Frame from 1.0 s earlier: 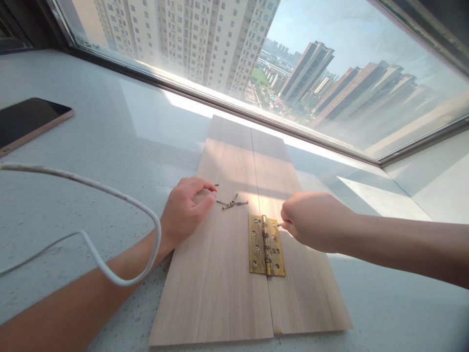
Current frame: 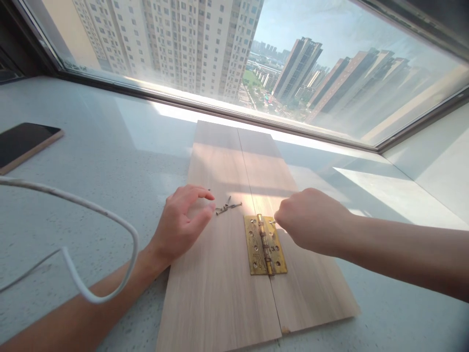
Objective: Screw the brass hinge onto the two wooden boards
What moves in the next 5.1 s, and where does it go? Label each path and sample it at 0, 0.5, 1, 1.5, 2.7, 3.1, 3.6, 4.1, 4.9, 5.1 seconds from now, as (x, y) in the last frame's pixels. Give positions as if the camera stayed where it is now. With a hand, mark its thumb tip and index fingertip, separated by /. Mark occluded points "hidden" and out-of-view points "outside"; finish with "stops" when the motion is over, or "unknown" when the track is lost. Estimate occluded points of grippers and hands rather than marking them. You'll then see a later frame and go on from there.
small black-handled screwdriver: (280, 217) (281, 213) (261, 219) hidden hidden hidden (256, 219) (254, 219) (259, 218) (259, 218)
left hand: (211, 205)/(214, 202) (220, 217)/(219, 209) (217, 215)/(219, 210) (216, 215)/(218, 210) (213, 213)/(216, 212) (213, 212)/(217, 210) (213, 212)/(214, 194) (211, 209)/(212, 195) stops
right hand: (300, 223)/(304, 236) (282, 213)/(295, 226) (284, 218)/(289, 231) (273, 223)/(268, 228) (277, 225)/(280, 241) (277, 217)/(278, 229) (269, 217)/(273, 223) (275, 215)/(273, 226) (266, 217)/(273, 222) (278, 219)/(277, 229)

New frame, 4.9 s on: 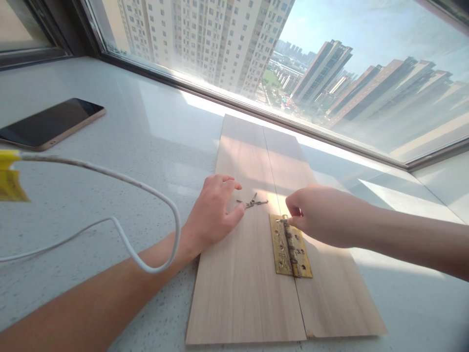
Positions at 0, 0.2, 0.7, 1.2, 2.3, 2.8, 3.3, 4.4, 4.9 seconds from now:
small black-handled screwdriver: (289, 219) (289, 219) (288, 218) hidden (291, 221) (300, 218) (311, 215) (307, 217) (307, 219)
right hand: (296, 219)/(305, 225) (311, 222)/(309, 233) (302, 219)/(306, 227) (309, 223)/(310, 237) (300, 220)/(299, 224) (312, 232)/(310, 247) (313, 224)/(331, 230) (311, 233)/(325, 233) (309, 225)/(307, 229)

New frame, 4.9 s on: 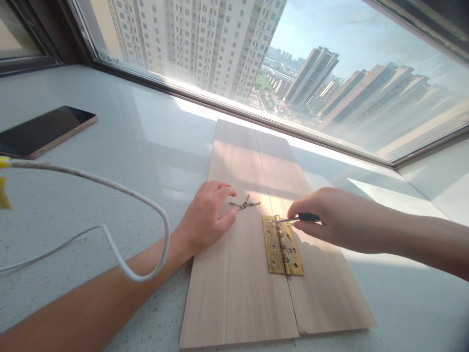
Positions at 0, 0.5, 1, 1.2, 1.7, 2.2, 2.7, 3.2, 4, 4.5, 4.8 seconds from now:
small black-handled screwdriver: (297, 218) (290, 217) (283, 217) (286, 221) (286, 222) (285, 223) (323, 214) (320, 221) (321, 225) (321, 225) (330, 230)
small metal screw: hidden hidden hidden hidden hidden hidden (241, 210) (286, 228) (281, 230) stops
left hand: (234, 206)/(237, 198) (233, 207)/(237, 198) (233, 206)/(236, 199) (233, 206)/(237, 199) (233, 206)/(236, 197) (231, 206)/(235, 196) (238, 204)/(237, 210) (283, 225)/(287, 228) (278, 232)/(280, 235) (278, 231)/(281, 234) (273, 230)/(279, 230)

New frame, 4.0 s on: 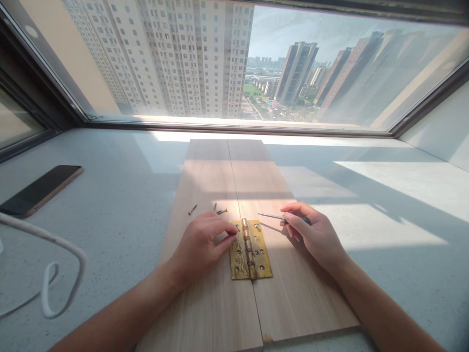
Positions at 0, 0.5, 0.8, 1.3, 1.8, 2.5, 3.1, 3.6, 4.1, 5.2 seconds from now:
small black-handled screwdriver: (284, 219) (285, 219) (283, 222) (254, 214) (249, 217) (253, 211) (250, 214) (248, 216) (240, 219) (238, 213)
left hand: (234, 235)/(237, 237) (236, 234)/(240, 237) (232, 234)/(237, 233) (228, 236)/(235, 226) (236, 235)/(238, 230) (227, 236)/(236, 226) (231, 238)/(240, 230) (234, 237)/(236, 240) (234, 228)/(233, 234) (236, 229)/(238, 233)
right hand: (285, 212)/(282, 213) (283, 215)/(281, 215) (278, 221)/(278, 222) (248, 218)/(252, 226) (236, 218)/(250, 228) (247, 212)/(255, 220) (241, 217)/(254, 225) (241, 219)/(258, 227) (238, 219)/(248, 226) (239, 220)/(245, 222)

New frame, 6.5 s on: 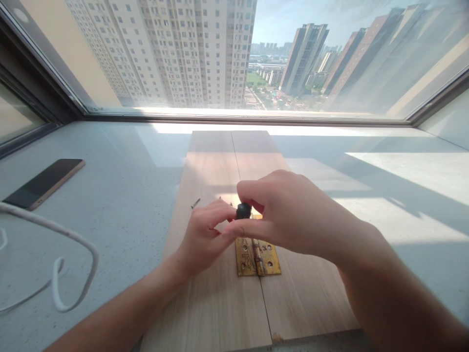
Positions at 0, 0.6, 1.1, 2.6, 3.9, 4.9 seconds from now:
small black-handled screwdriver: (243, 213) (244, 208) (247, 209) hidden hidden (253, 217)
left hand: (245, 223)/(239, 233) (255, 223)/(247, 193) (256, 217)/(264, 201) (268, 190)/(248, 234) (283, 191)/(247, 229) (263, 184)/(254, 213)
right hand: (231, 220)/(259, 216) (232, 221)/(260, 211) (307, 208)/(316, 218) (313, 226)/(316, 238) stops

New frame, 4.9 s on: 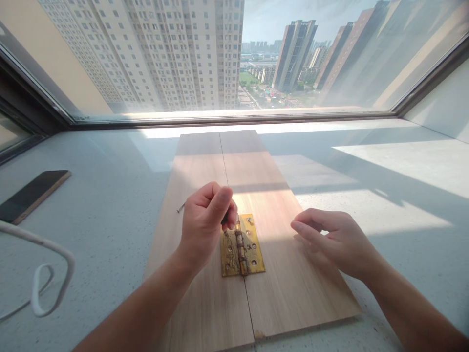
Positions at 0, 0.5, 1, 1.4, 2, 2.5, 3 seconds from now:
small black-handled screwdriver: (225, 218) (218, 216) (230, 223) (227, 217) (223, 209) (220, 202) hidden
left hand: (231, 185)/(229, 214) (229, 183)/(224, 216) (251, 192)/(236, 226) (241, 196)/(234, 227) (240, 188)/(224, 224) (244, 190)/(235, 212) (239, 198)/(227, 218)

